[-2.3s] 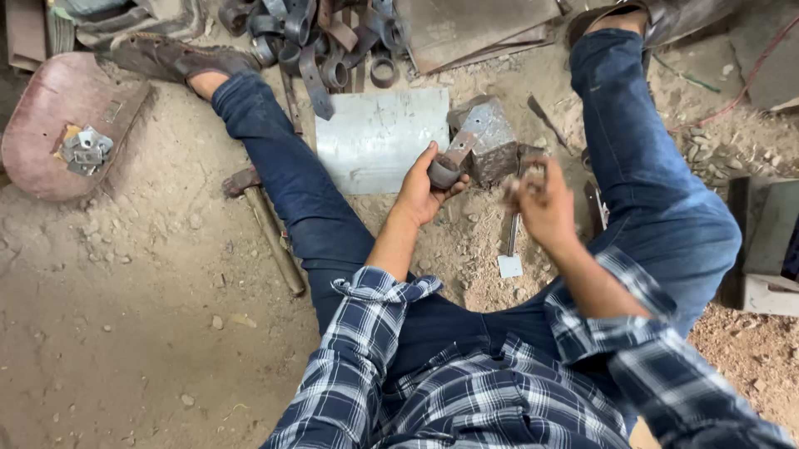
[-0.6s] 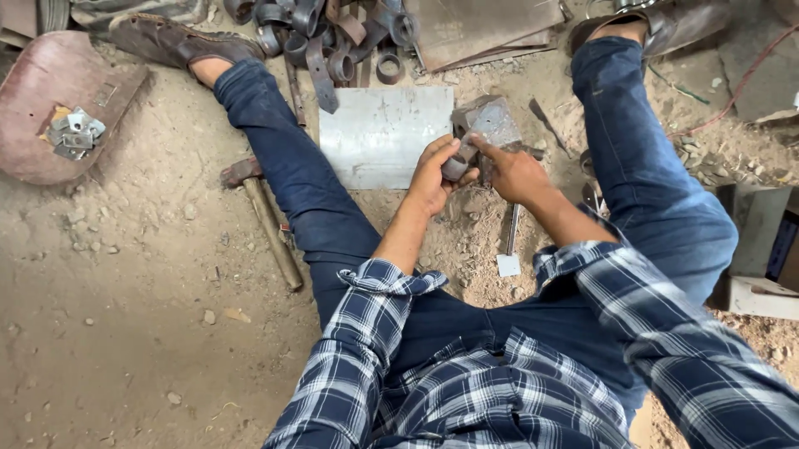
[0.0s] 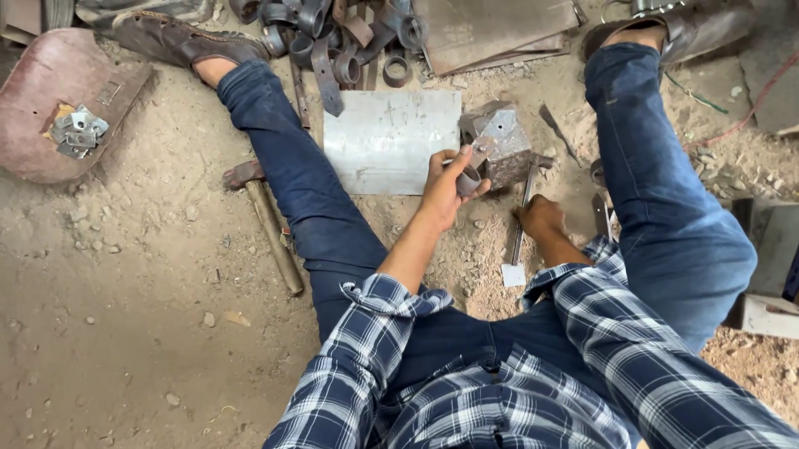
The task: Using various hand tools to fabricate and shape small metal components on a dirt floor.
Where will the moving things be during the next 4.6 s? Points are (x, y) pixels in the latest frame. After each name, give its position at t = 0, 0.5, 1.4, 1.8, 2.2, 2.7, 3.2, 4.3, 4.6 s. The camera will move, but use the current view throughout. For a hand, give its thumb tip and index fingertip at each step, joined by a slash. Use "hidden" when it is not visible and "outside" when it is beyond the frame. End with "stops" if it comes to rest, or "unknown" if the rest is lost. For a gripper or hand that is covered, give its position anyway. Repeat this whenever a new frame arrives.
metal strap hinge with rolled end: (481, 153) (472, 156) (468, 156) (468, 155) (468, 151) (474, 157) (486, 142) (499, 140) (495, 146)
small steel-handled hammer: (526, 202) (538, 191) (673, 106) (582, 128) (499, 177) (531, 169) (541, 155) (591, 160) (581, 151)
left hand: (466, 149)/(458, 156) (468, 167)/(452, 157) (457, 177)/(452, 163) (457, 176)/(450, 163) (462, 178)/(451, 160) (472, 177)/(460, 159) (482, 162)/(471, 145) (488, 161)/(480, 145) (484, 167)/(475, 151)
right hand: (514, 209)/(530, 208) (531, 200)/(543, 204) (659, 131)/(631, 142) (578, 156)/(570, 176) (513, 198)/(522, 208) (538, 191)/(538, 203) (546, 183)/(546, 188) (576, 187)/(577, 178) (582, 185)/(577, 178)

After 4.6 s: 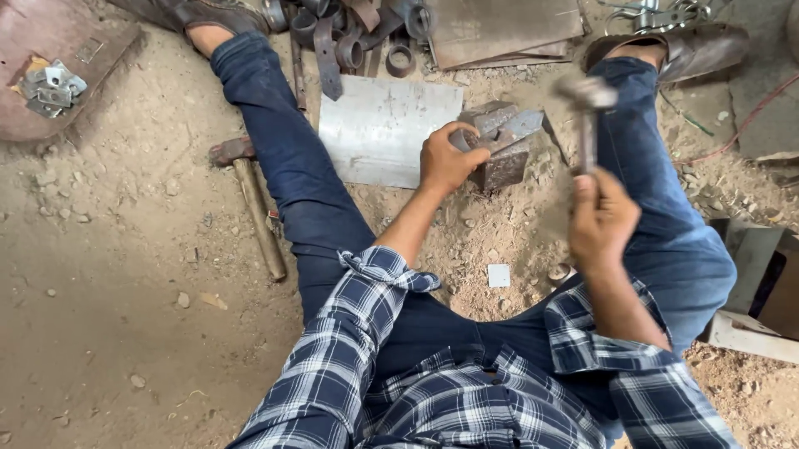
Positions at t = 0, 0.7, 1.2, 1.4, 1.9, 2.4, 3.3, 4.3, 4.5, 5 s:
metal strap hinge with rolled end: (497, 135) (489, 133) (413, 106) (415, 135) outside (396, 98) (390, 126) stops
small steel-handled hammer: (587, 140) (539, 164) (516, 167) (502, 167) stops
left hand: (485, 154)/(476, 139) (481, 155)/(469, 136) (422, 130)/(401, 117) (419, 146)/(402, 135) outside (398, 114)/(379, 109) (399, 151)/(384, 144) (398, 153)/(384, 146) (399, 154)/(384, 145) (394, 162)/(375, 136)
right hand: (582, 176)/(576, 169) (543, 191)/(546, 189) (526, 206)/(534, 175) (515, 206)/(517, 177) (513, 206)/(516, 180) (512, 203)/(515, 180) (516, 204)/(517, 181) (513, 204)/(517, 184) (512, 205)/(516, 183) (511, 200)/(515, 177)

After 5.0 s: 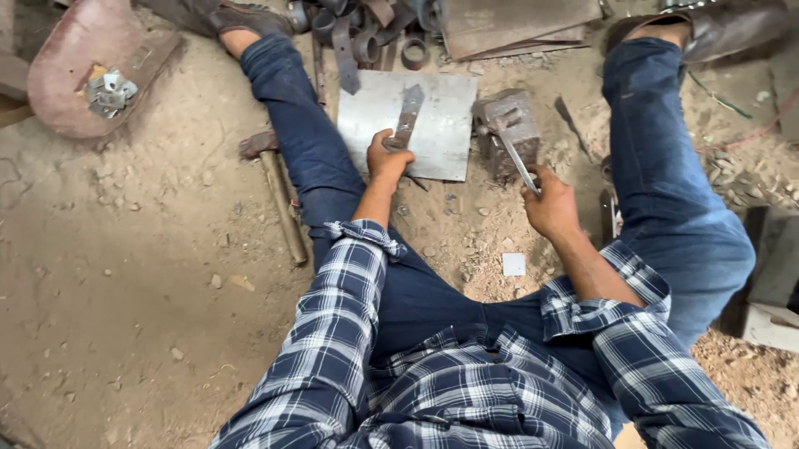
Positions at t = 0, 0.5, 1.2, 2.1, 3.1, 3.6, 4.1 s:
metal strap hinge with rolled end: (406, 121) (407, 121) (408, 121) (422, 122) (422, 122) (430, 122) (493, 140)
small steel-handled hammer: (514, 156) (514, 157) (513, 159) (516, 159) (516, 159) (515, 159) (566, 140)
left hand: (412, 155)/(394, 131) (411, 156)/(396, 140) (418, 153)/(397, 139) (431, 157)/(411, 142) (431, 159)/(412, 144) (418, 137)/(413, 135) (440, 147)/(478, 163)
right hand: (526, 189)/(530, 167) (524, 188)/(528, 167) (524, 191)/(529, 171) (517, 190)/(528, 168) (517, 190)/(529, 169) (518, 188)/(529, 172) (563, 159)/(552, 179)

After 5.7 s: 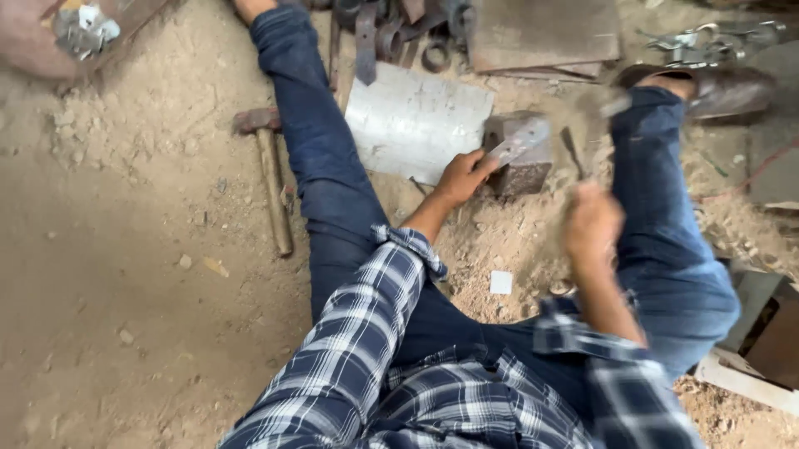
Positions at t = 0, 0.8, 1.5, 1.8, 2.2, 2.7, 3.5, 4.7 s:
metal strap hinge with rolled end: (509, 147) (502, 145) (506, 142) (511, 145) (507, 143) (514, 142) (471, 131) (429, 116)
small steel-handled hammer: (597, 156) (715, 189) (586, 147) (721, 186) (701, 120) (628, 140) (550, 162) (532, 168)
left hand: (497, 157)/(495, 156) (493, 158)/(489, 161) (497, 157)/(493, 166) (496, 161)/(494, 172) (492, 159)/(491, 166) (499, 153)/(491, 151) (478, 137)/(480, 131) (445, 176)/(422, 138)
right hand: (611, 190)/(601, 193) (770, 210)/(714, 208) (586, 184)/(584, 194) (764, 213)/(738, 193) (641, 180)/(622, 192) (698, 184)/(680, 194) (549, 202)/(560, 205) (537, 206)/(549, 199)

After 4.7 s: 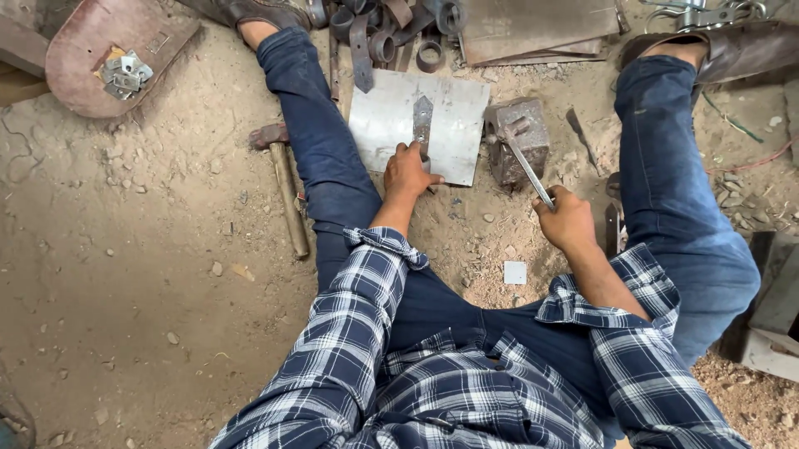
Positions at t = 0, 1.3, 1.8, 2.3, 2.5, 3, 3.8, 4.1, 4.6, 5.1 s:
metal strap hinge with rolled end: (422, 127) (461, 81) hidden hidden hidden hidden hidden hidden hidden hidden
small steel-handled hammer: (526, 166) (530, 170) (530, 170) (570, 165) (565, 163) (575, 193) stops
left hand: (443, 182)/(418, 148) (466, 118)/(443, 94) (446, 147)/(432, 120) (437, 163)/(432, 154) (439, 166)/(438, 157) (434, 170)/(435, 166) (481, 205)/(482, 192) (490, 199)/(498, 196) (492, 197)/(493, 200) (497, 199)/(490, 195)
right hand: (535, 203)/(548, 195) (531, 202)/(545, 200) (534, 198)/(545, 191) (567, 190)/(568, 192) (561, 191)/(565, 188) (544, 188)/(549, 182) (515, 204)/(521, 195) (537, 201)/(542, 194) outside outside

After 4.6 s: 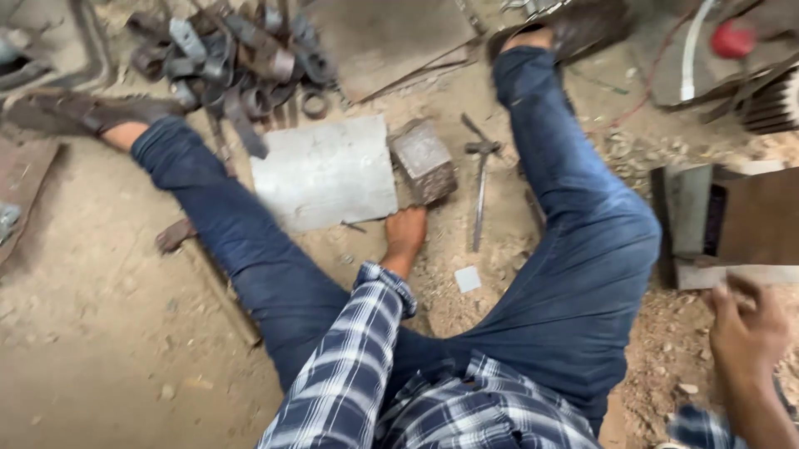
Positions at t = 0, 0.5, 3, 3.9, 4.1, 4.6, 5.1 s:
thin silver nail: hidden (421, 214) (385, 208) (406, 258) (425, 265) (428, 264) (416, 243)
metal pliers: hidden hidden hidden (584, 107) (581, 106) (587, 96) (685, 83)
left hand: (416, 217)/(419, 219) (418, 221)/(412, 219) (390, 213)/(387, 213) (402, 265)/(402, 245) (422, 269)/(425, 255) (426, 275)/(428, 262) (409, 238)/(421, 241)
right hand: (722, 292)/(731, 285) (758, 267)/(795, 246) outside/(757, 430) (580, 122)/(586, 115) (583, 117)/(588, 102) (580, 112)/(602, 93) (681, 105)/(700, 114)

